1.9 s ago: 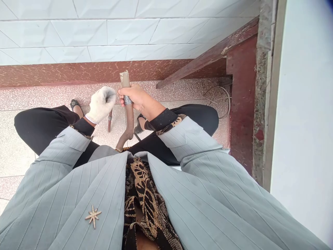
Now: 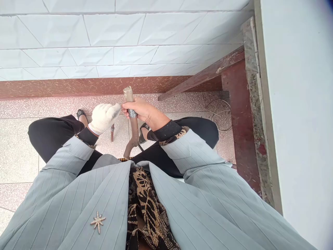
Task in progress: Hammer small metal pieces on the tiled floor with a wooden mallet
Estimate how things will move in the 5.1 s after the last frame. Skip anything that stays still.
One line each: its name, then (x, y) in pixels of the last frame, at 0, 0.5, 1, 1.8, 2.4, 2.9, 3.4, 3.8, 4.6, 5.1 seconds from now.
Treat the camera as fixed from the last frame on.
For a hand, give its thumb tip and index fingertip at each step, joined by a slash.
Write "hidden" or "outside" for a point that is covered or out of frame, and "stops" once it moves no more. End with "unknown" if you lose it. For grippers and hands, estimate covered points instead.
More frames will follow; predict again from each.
crooked wooden stick with wire-wrapped band: (133, 119) (134, 120) (130, 113) (130, 120) (126, 111) (126, 108) (128, 108) stops
small coil of thin metal wire: (117, 109) (116, 109) (115, 111) (114, 108) (110, 105) (113, 106) (115, 110) (114, 107) (113, 104) (113, 103)
left hand: (117, 109)/(118, 107) (116, 109)/(118, 107) (116, 109)/(119, 107) (114, 107)/(118, 105) (118, 106)/(116, 106) (121, 107)/(118, 108) (122, 110)/(111, 112) (122, 108)/(116, 108) (119, 106)/(118, 105) (120, 106)/(119, 105)

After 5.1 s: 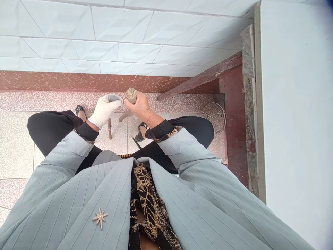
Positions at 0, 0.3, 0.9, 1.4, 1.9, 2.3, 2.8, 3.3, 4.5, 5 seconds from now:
crooked wooden stick with wire-wrapped band: (130, 104) (129, 104) (133, 115) (130, 120) (127, 99) (134, 94) (146, 80) (148, 79) (144, 95) (145, 90)
small coil of thin metal wire: (116, 100) (114, 100) (116, 102) (114, 99) (111, 95) (113, 101) (118, 104) (121, 105) (123, 110) (116, 101)
left hand: (122, 103)/(121, 102) (121, 103)/(121, 103) (122, 105)/(123, 106) (132, 108)/(123, 112) (115, 88)/(112, 95) (116, 102)/(118, 104) (125, 105)/(123, 108) (124, 109)/(127, 112) (126, 114)/(126, 116) (121, 103)/(121, 105)
right hand: (122, 100)/(128, 100) (121, 101)/(127, 101) (117, 92)/(124, 99) (117, 88)/(116, 107) (119, 98)/(121, 106) (128, 89)/(129, 104) (143, 86)/(143, 84) (144, 84)/(142, 77) (142, 99)/(143, 98) (136, 98)/(136, 97)

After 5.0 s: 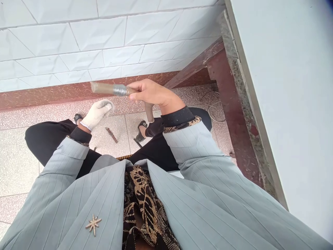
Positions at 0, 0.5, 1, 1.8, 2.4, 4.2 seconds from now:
crooked wooden stick with wire-wrapped band: (131, 92) (132, 90) (130, 105) (130, 114) (132, 94) (132, 99)
small coil of thin metal wire: (107, 106) (115, 113) (114, 113) (113, 114) (114, 112) hidden
left hand: (112, 107)/(113, 109) (118, 116)/(118, 118) (115, 112)/(115, 114) (115, 116)/(116, 119) (117, 115)/(116, 119) (111, 107)/(113, 110)
right hand: (124, 100)/(125, 100) (129, 96)/(129, 95) (124, 113)/(122, 113) (133, 117)/(132, 118) (128, 99)/(127, 99) (126, 107)/(121, 104)

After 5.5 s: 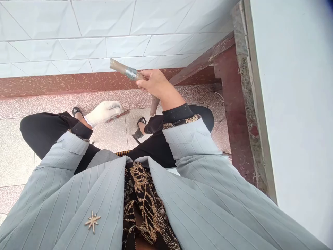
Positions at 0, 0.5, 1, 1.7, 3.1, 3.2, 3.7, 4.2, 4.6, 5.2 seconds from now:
crooked wooden stick with wire-wrapped band: (140, 78) (134, 106) (131, 97) (133, 116) (141, 70) (140, 77) (131, 111) (132, 85) (135, 96) (133, 81)
small coil of thin metal wire: (117, 108) (110, 104) (111, 105) (111, 105) (115, 108) (117, 111) (105, 98) (111, 105) (112, 105) (110, 102)
left hand: (118, 112)/(119, 114) (111, 106)/(113, 109) (114, 106)/(114, 108) (113, 107)/(114, 109) (117, 110)/(117, 113) (118, 114)/(118, 117) (106, 100)/(108, 102) (114, 107)/(114, 110) (114, 109)/(114, 111) (112, 104)/(113, 107)
right hand: (133, 82)/(135, 85) (136, 109)/(136, 110) (124, 104)/(123, 104) (136, 120)/(134, 122) (131, 70)/(130, 76) (131, 80)/(133, 82) (133, 116)/(132, 117) (124, 87)/(127, 91) (133, 102)/(134, 101) (126, 82)/(126, 91)

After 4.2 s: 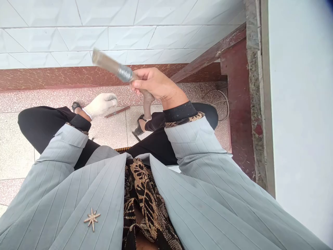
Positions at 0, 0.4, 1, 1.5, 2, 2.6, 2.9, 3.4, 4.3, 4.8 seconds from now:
crooked wooden stick with wire-wrapped band: (135, 78) (137, 92) (136, 75) (136, 97) (131, 83) (132, 101) (133, 100) (135, 81) (140, 83) (132, 90)
small coil of thin metal wire: (112, 101) (113, 101) (110, 97) (113, 102) (108, 96) (106, 95) (105, 93) (115, 104) (115, 99) (117, 102)
left hand: (115, 102)/(115, 105) (115, 104)/(115, 107) (113, 99)/(113, 102) (115, 104)/(114, 107) (111, 98)/(111, 100) (108, 97)/(109, 100) (106, 94)/(107, 97) (116, 108)/(115, 112) (117, 102)/(117, 106) (119, 106)/(118, 111)
right hand: (126, 81)/(129, 85) (134, 97)/(136, 96) (128, 76)/(128, 86) (136, 102)/(136, 101) (122, 86)/(121, 89) (132, 105)/(131, 106) (127, 108)/(126, 107) (129, 86)/(132, 87) (132, 90)/(133, 92) (130, 96)/(131, 96)

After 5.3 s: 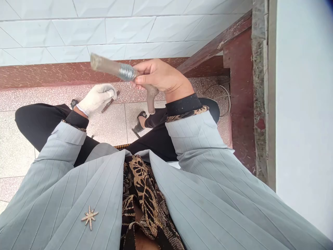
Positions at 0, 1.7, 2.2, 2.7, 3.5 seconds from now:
crooked wooden stick with wire-wrapped band: (138, 75) (127, 101) (123, 81) (129, 78) (126, 110)
small coil of thin metal wire: (111, 92) (106, 87) (105, 100) (98, 92) (109, 106)
left hand: (115, 93)/(115, 99) (110, 91)/(109, 94) (108, 102)/(107, 107) (104, 92)/(105, 96) (112, 108)/(111, 111)
right hand: (130, 84)/(130, 83) (126, 105)/(123, 104) (124, 86)/(123, 86) (124, 88)/(123, 92) (117, 97)/(124, 96)

